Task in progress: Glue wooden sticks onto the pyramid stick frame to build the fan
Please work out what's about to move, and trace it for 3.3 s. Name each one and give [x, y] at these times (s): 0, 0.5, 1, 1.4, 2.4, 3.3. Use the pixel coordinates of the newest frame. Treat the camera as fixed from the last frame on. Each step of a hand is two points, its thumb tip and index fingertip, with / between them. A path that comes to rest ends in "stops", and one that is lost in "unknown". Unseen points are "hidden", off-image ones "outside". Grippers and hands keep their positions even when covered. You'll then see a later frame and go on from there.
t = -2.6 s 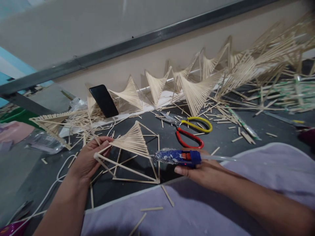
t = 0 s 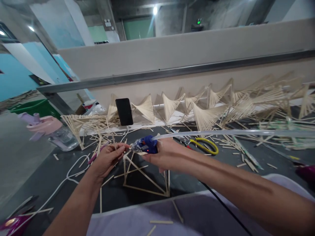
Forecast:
blue hot glue gun: [146, 145] [143, 146] [142, 148] [144, 144] [158, 148] [197, 150]
long wooden stick: [99, 146] [100, 146] [101, 146] [101, 145] [109, 143] [116, 170]
left hand: [126, 149]/[128, 147] [126, 150]/[129, 147] [126, 150]/[129, 147] [126, 150]/[128, 146] [121, 151]/[122, 146] [125, 167]/[132, 154]
right hand: [145, 156]/[148, 160] [141, 156]/[147, 159] [141, 157]/[145, 154] [143, 154]/[148, 154] [148, 155]/[147, 161] [186, 156]/[176, 155]

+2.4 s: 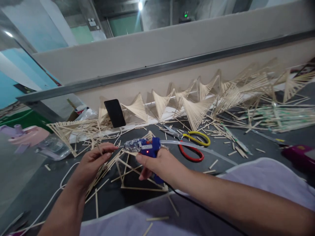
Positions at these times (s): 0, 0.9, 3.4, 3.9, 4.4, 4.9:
blue hot glue gun: [147, 147] [183, 145] hidden hidden [190, 168] [190, 184]
long wooden stick: [98, 147] [104, 175] [256, 234] outside [154, 198] [150, 201]
left hand: [112, 154]/[113, 149] [113, 171]/[120, 157] [222, 220]/[233, 214] outside [157, 207]/[166, 213] [153, 195]/[158, 185]
right hand: [136, 156]/[137, 162] [171, 153]/[164, 153] unknown

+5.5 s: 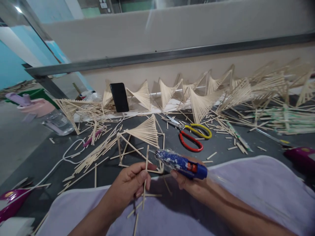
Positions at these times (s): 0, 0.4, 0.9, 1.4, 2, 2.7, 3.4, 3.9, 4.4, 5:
blue hot glue gun: [182, 165] [183, 164] [183, 162] [177, 190] [173, 191] [172, 191] [200, 145] [192, 151] [192, 149] [193, 148]
long wooden stick: [146, 176] [146, 177] [146, 176] [122, 158] [120, 157] [120, 158] [87, 159] outside [59, 95] [116, 120]
left hand: [150, 170]/[155, 169] [150, 171]/[155, 169] [150, 172]/[156, 172] [122, 155]/[128, 153] [122, 154]/[128, 153] [123, 155]/[127, 154] [89, 155]/[99, 148] outside [131, 128]/[142, 133] [140, 139]/[144, 142]
right hand: [172, 171]/[178, 175] [172, 168]/[180, 175] [172, 167]/[177, 172] [172, 201]/[171, 194] [170, 198]/[174, 197] [170, 198]/[174, 199] [197, 138]/[191, 149] [193, 139]/[189, 158] [196, 150]/[207, 158] [158, 145]/[156, 146]

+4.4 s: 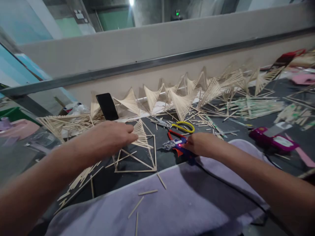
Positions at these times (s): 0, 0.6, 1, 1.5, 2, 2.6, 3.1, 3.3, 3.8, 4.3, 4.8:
long wooden stick: [53, 119] [107, 131] [128, 136] [127, 140] [127, 141] [128, 143] [128, 142] [129, 142] [125, 144] [133, 144] [132, 144]
pyramid stick frame with fan: [138, 146] [138, 146] [138, 146] [138, 146] [138, 146] [138, 146] [138, 146] [138, 146] [127, 149] [129, 150] [132, 148]
left hand: [120, 136]/[132, 138] [130, 143]/[135, 146] [108, 129]/[113, 126] [111, 134]/[114, 134] [111, 135]/[119, 140] [111, 137]/[119, 141] [111, 138]/[120, 141] [110, 138]/[119, 141] [109, 141]/[118, 143] [111, 141]/[117, 143] [111, 143]/[118, 143]
right hand: [181, 145]/[191, 150] [148, 146]/[146, 148] [144, 147]/[144, 147] [141, 152]/[143, 152] [141, 153]/[143, 154] [145, 153]/[142, 152] [148, 153]/[142, 150] [144, 149]/[142, 148] [134, 149]/[133, 154] [129, 188]/[119, 169] [130, 173]/[129, 154]

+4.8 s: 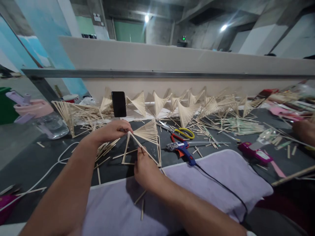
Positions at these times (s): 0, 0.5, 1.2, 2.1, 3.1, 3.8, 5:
left hand: [128, 133]/[133, 135] [124, 149]/[128, 142] [147, 144]/[146, 144] [146, 139]/[145, 139] [146, 138]/[145, 137] [147, 139]/[146, 138] [148, 139]/[147, 137]
right hand: [139, 164]/[139, 147] [138, 165]/[139, 147] [141, 171]/[136, 153] [158, 153]/[154, 154] [156, 150]/[156, 158] stops

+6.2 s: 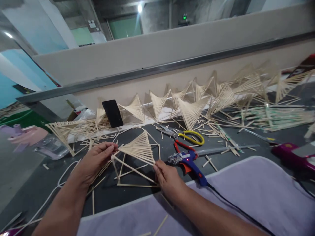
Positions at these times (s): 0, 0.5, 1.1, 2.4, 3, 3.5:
pyramid stick frame with fan: [138, 157] [137, 156] [136, 158] [129, 170] [129, 171] [130, 169]
left hand: [115, 147]/[116, 146] [123, 147]/[121, 147] [122, 148]/[122, 144] [111, 158]/[113, 156] [109, 161]/[114, 156] [110, 161]/[114, 156]
right hand: [155, 167]/[155, 175] [154, 167]/[155, 175] [154, 165]/[150, 166] [148, 172]/[147, 171] [148, 175]/[146, 173] [150, 172]/[148, 170]

